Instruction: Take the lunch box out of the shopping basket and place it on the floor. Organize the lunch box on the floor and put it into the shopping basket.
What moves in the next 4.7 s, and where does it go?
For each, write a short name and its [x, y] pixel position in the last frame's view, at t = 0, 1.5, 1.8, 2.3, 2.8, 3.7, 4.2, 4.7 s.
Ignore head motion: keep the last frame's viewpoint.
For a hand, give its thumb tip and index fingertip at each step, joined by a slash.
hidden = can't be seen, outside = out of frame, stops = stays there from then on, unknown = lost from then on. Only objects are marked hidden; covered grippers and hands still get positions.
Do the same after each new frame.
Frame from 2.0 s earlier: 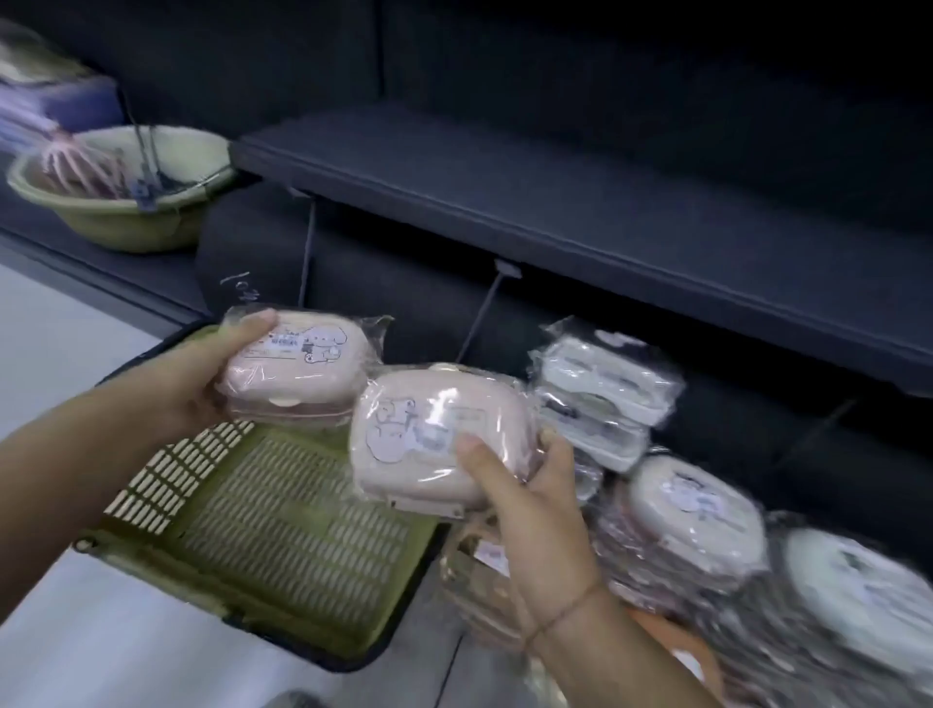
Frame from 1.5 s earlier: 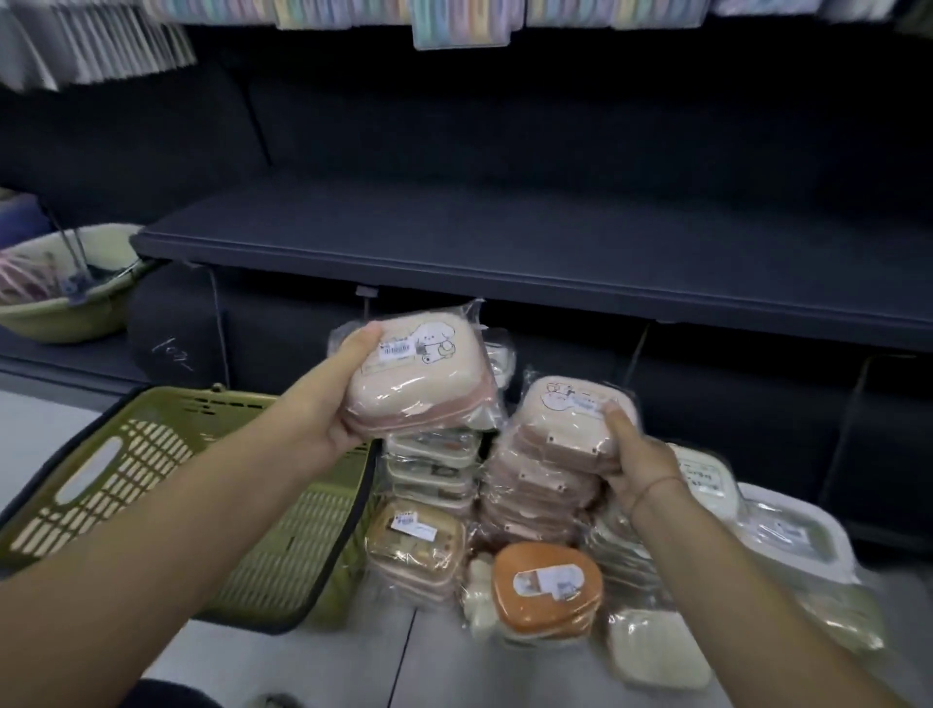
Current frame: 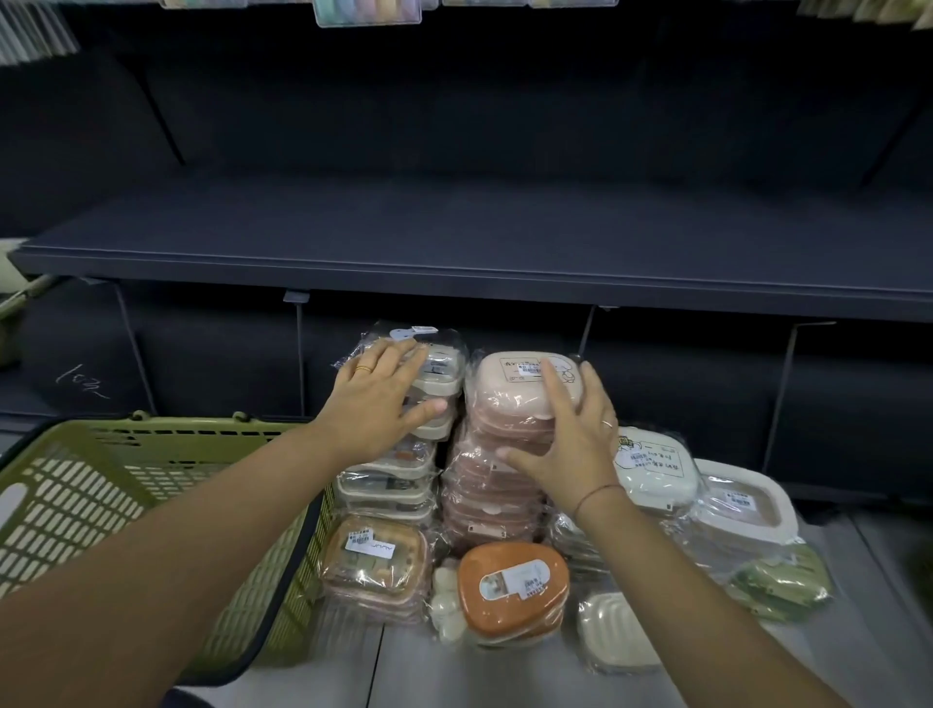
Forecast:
pink lunch box with cartoon lid: [525, 391] [533, 366] stops
gray-green rectangular lunch box: hidden outside outside outside outside [832, 460] [824, 487] [833, 683]
light green cartoon lunch box: hidden hidden hidden outside outside [838, 539] [817, 544] [817, 544]
left hand: [441, 397]/[423, 338] [748, 492]/[730, 468] outside outside outside [850, 455]/[776, 437] [835, 484]/[788, 454] [755, 505]/[705, 440]
right hand: [498, 444]/[544, 358] [833, 408]/[823, 370] outside outside outside [847, 534]/[845, 555] [859, 519]/[874, 530] [878, 667]/[832, 659]

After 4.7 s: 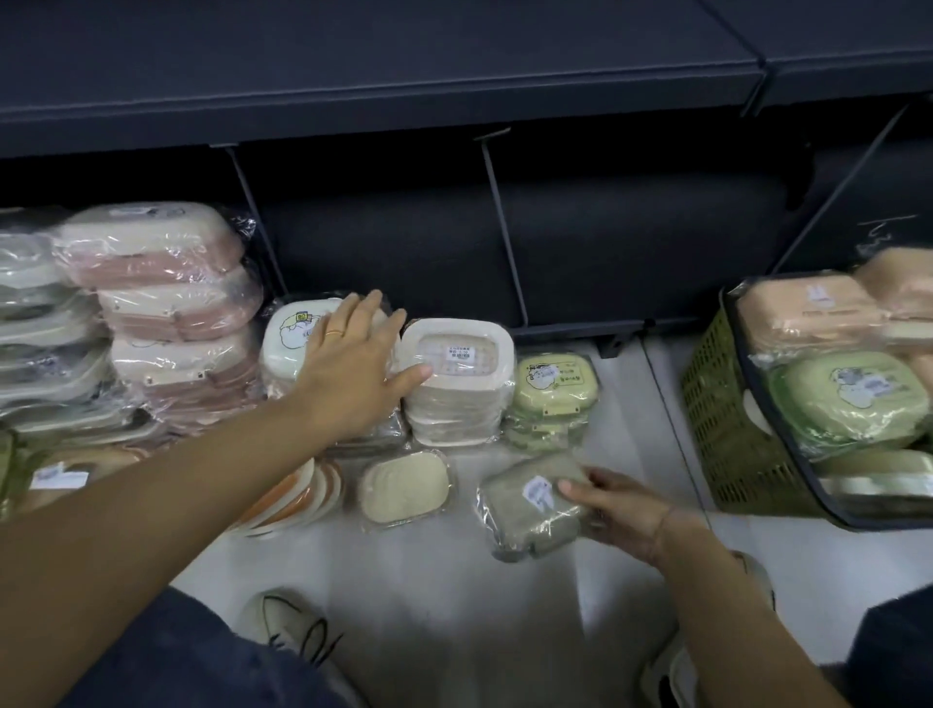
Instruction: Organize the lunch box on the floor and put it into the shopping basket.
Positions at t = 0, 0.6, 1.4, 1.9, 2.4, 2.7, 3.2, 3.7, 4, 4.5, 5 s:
gray-green rectangular lunch box: [532, 504] [498, 487] [507, 497] stops
light green cartoon lunch box: [853, 397] [853, 397] [853, 397] [871, 394] [910, 390] [907, 326] [587, 366] [557, 379] stops
peach rectangular lunch box: [809, 311] [809, 311] [832, 306] [843, 312] [855, 276] [638, 269] [437, 324] [471, 341] [650, 358] [641, 422] [625, 407]
left hand: [431, 361]/[401, 299] [428, 378]/[394, 314] [821, 322]/[765, 300] [846, 322]/[787, 284] [885, 256]/[786, 255] [627, 256]/[609, 249] [418, 316]/[412, 316] [449, 340]/[443, 327] [649, 356]/[621, 332] [605, 423]/[581, 365] [592, 432]/[565, 384]
right hand: [550, 486]/[551, 481] [509, 491]/[533, 486] [897, 368]/[909, 352] [880, 403]/[887, 393] [908, 391]/[871, 391] [932, 324]/[882, 323] [597, 361]/[604, 369] [598, 328]/[631, 332] [699, 353]/[642, 351] [656, 411]/[652, 417] [635, 412]/[651, 415]

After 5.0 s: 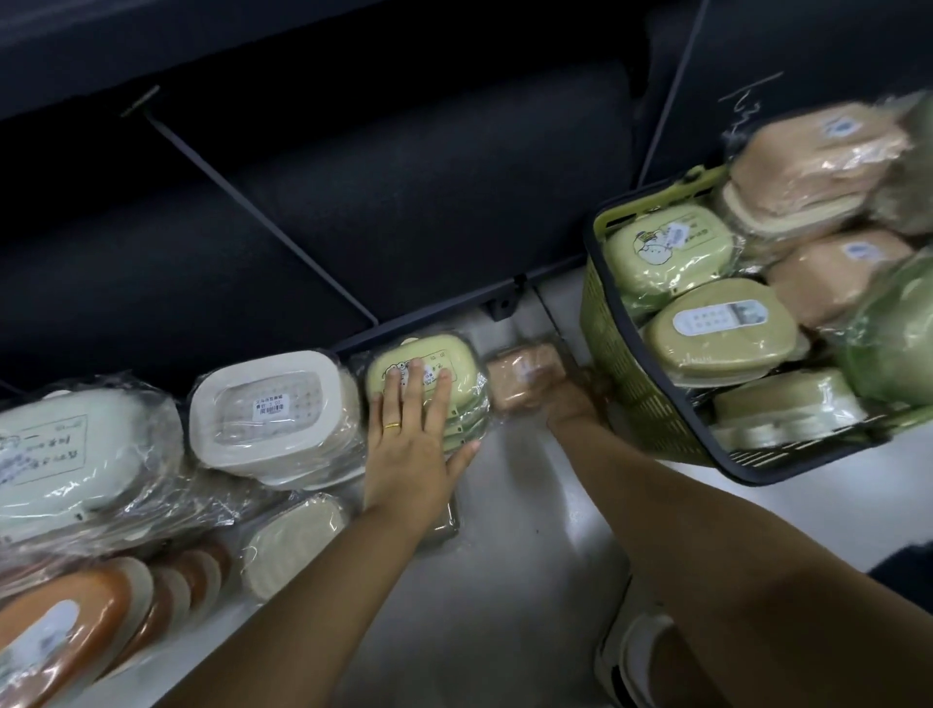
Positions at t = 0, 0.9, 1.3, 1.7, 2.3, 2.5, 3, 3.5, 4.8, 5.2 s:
olive carrot-shaped lunch box: [722, 330] [735, 331] [742, 332] [488, 291] outside outside [318, 475] [561, 480] [530, 468] [530, 468]
light green cartoon lunch box: [895, 333] [918, 336] outside [850, 230] [426, 353] [422, 355] [424, 364] stops
peach rectangular lunch box: [837, 273] [837, 273] [837, 273] [837, 273] [837, 273] [837, 273] [837, 273] [837, 273] [837, 273] [800, 296]
left hand: [474, 436]/[438, 383] [750, 344]/[678, 298] [776, 354]/[689, 299] [513, 302]/[459, 253] outside outside/[1, 465] [290, 512]/[343, 481] [449, 382]/[415, 324] [632, 283]/[581, 244] [699, 257]/[655, 222]
right hand: [535, 380]/[556, 375] outside outside outside/[836, 186] [433, 327]/[444, 325] [420, 330]/[448, 321] [322, 538]/[354, 468] [573, 495]/[582, 468] [767, 355]/[741, 362] [838, 273]/[880, 263]

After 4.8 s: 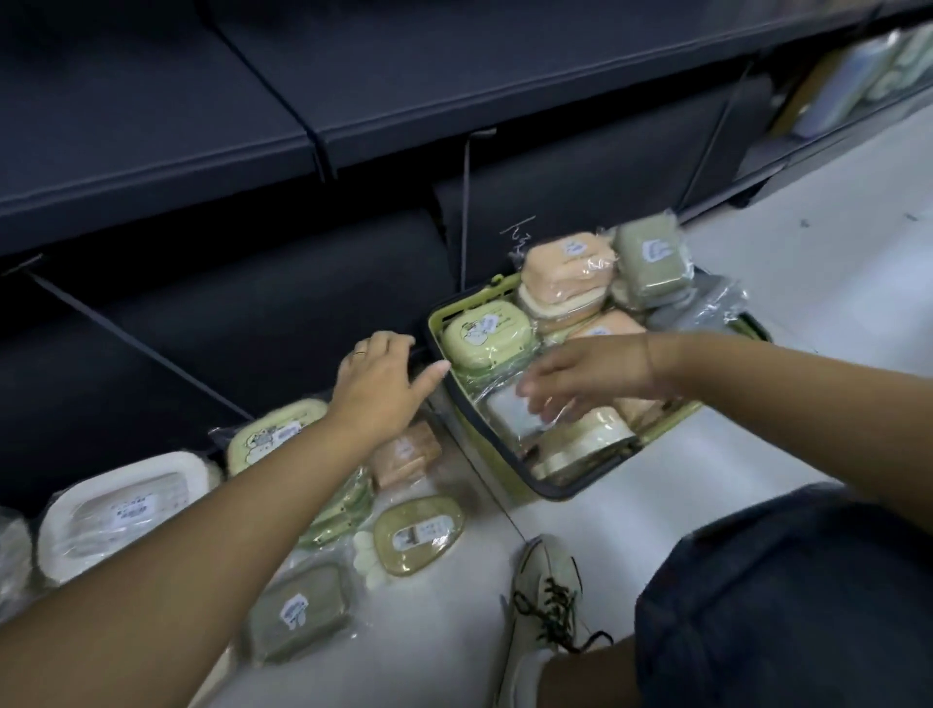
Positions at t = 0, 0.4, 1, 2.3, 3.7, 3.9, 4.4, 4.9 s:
light green cartoon lunch box: [488, 337] [498, 335] [510, 363] [206, 420] [282, 403] [269, 414] stops
peach rectangular lunch box: [609, 330] [593, 358] [595, 362] [400, 437] [403, 451] stops
gray-green rectangular lunch box: hidden hidden hidden [485, 358] [485, 358] [485, 358] [485, 358] [513, 341]
left hand: [443, 359]/[412, 336] [505, 337]/[475, 314] [532, 377]/[483, 330] [181, 410]/[182, 374] [180, 435]/[190, 412] [210, 513]/[185, 470] [229, 467]/[203, 430] [537, 337]/[507, 324]
right hand: [519, 396]/[520, 405] [600, 338]/[631, 328] [588, 365]/[629, 335] [405, 437]/[428, 404] [296, 368]/[310, 377] [263, 368]/[311, 377] [307, 375]/[361, 348] [643, 246]/[678, 240]

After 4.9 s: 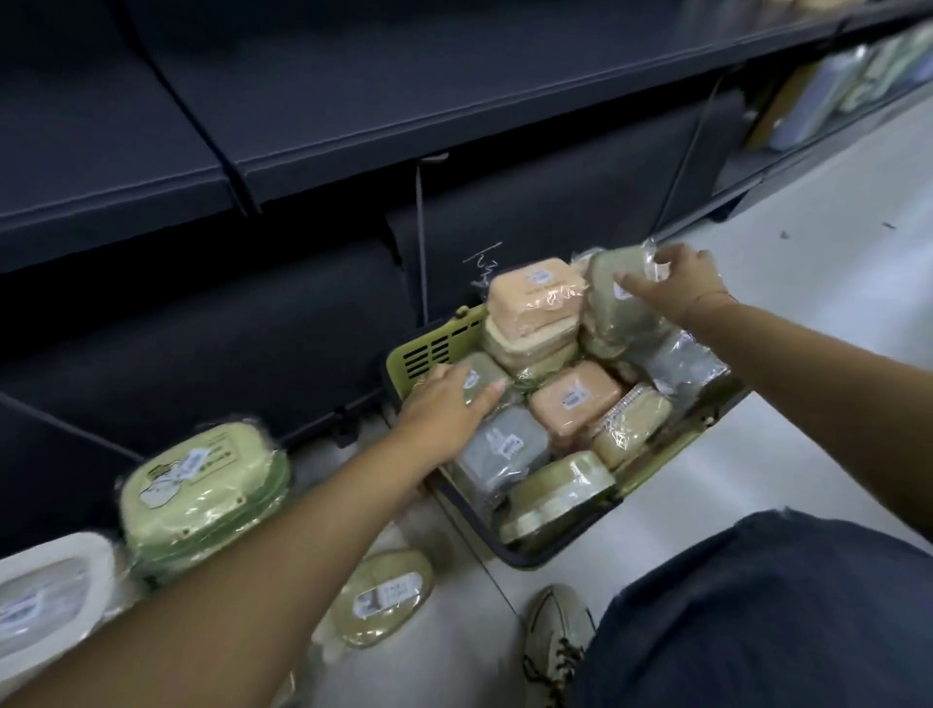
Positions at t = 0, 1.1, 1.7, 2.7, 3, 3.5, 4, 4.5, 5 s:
gray-green rectangular lunch box: [478, 380] [445, 361] outside outside outside [236, 689] stops
gray-green rectangular lunch box: [624, 292] [616, 288] outside outside outside hidden hidden hidden hidden
peach rectangular lunch box: [535, 293] [535, 293] [535, 293] [535, 293] [535, 293] [535, 293] [535, 293] [535, 293] [520, 307]
left hand: [501, 378]/[470, 361] [460, 386]/[407, 359] outside outside outside outside/[13, 615] outside/[23, 615] [435, 465]/[408, 422] [489, 396]/[452, 400]
right hand: [614, 272]/[652, 264] [617, 272]/[642, 282] outside [175, 674]/outside outside [236, 696]/outside outside [501, 306]/[508, 324] [523, 332]/[536, 268]

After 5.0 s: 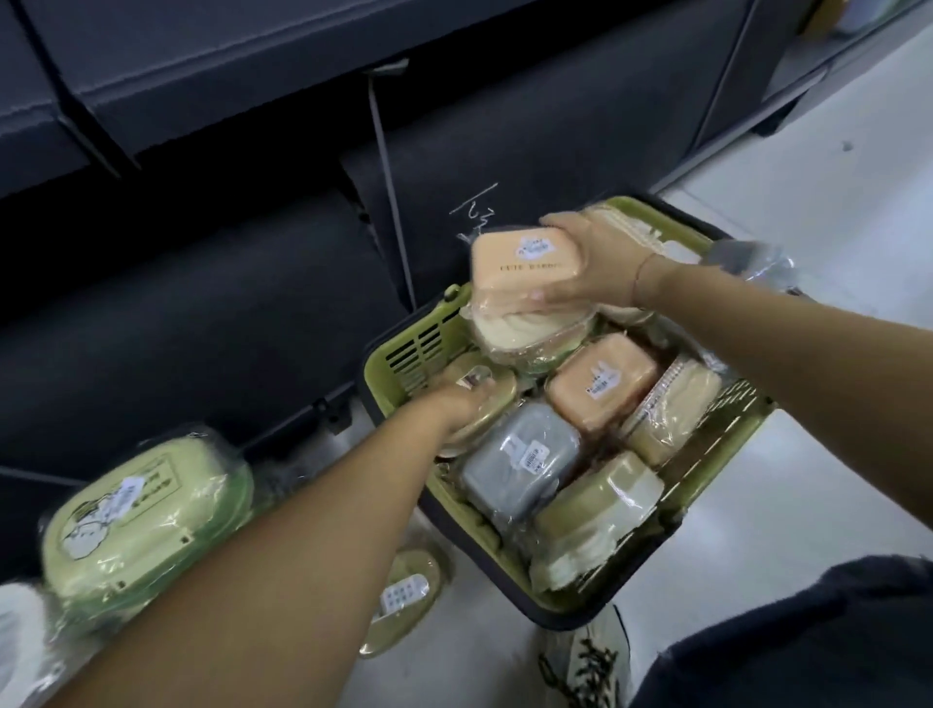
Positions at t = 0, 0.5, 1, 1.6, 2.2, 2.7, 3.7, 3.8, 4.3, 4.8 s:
peach rectangular lunch box: [525, 266] [560, 275] [585, 254] [245, 532] [355, 566] [355, 476] [319, 516] stops
cream wavy-lid lunch box: [531, 328] [531, 328] [577, 322] outside outside outside outside outside outside outside
olive carrot-shaped lunch box: [477, 397] [495, 414] [463, 432] [463, 432] [463, 432] [463, 432] [463, 432] [463, 432] hidden hidden
left hand: [493, 376]/[452, 378] [540, 409]/[482, 425] [549, 316]/[532, 334] outside outside outside outside outside outside outside
right hand: [530, 298]/[544, 213] [565, 307]/[571, 237] [592, 285]/[601, 230] [262, 615]/[250, 431] [376, 627]/[361, 504] [384, 506]/[361, 424] outside outside outside outside

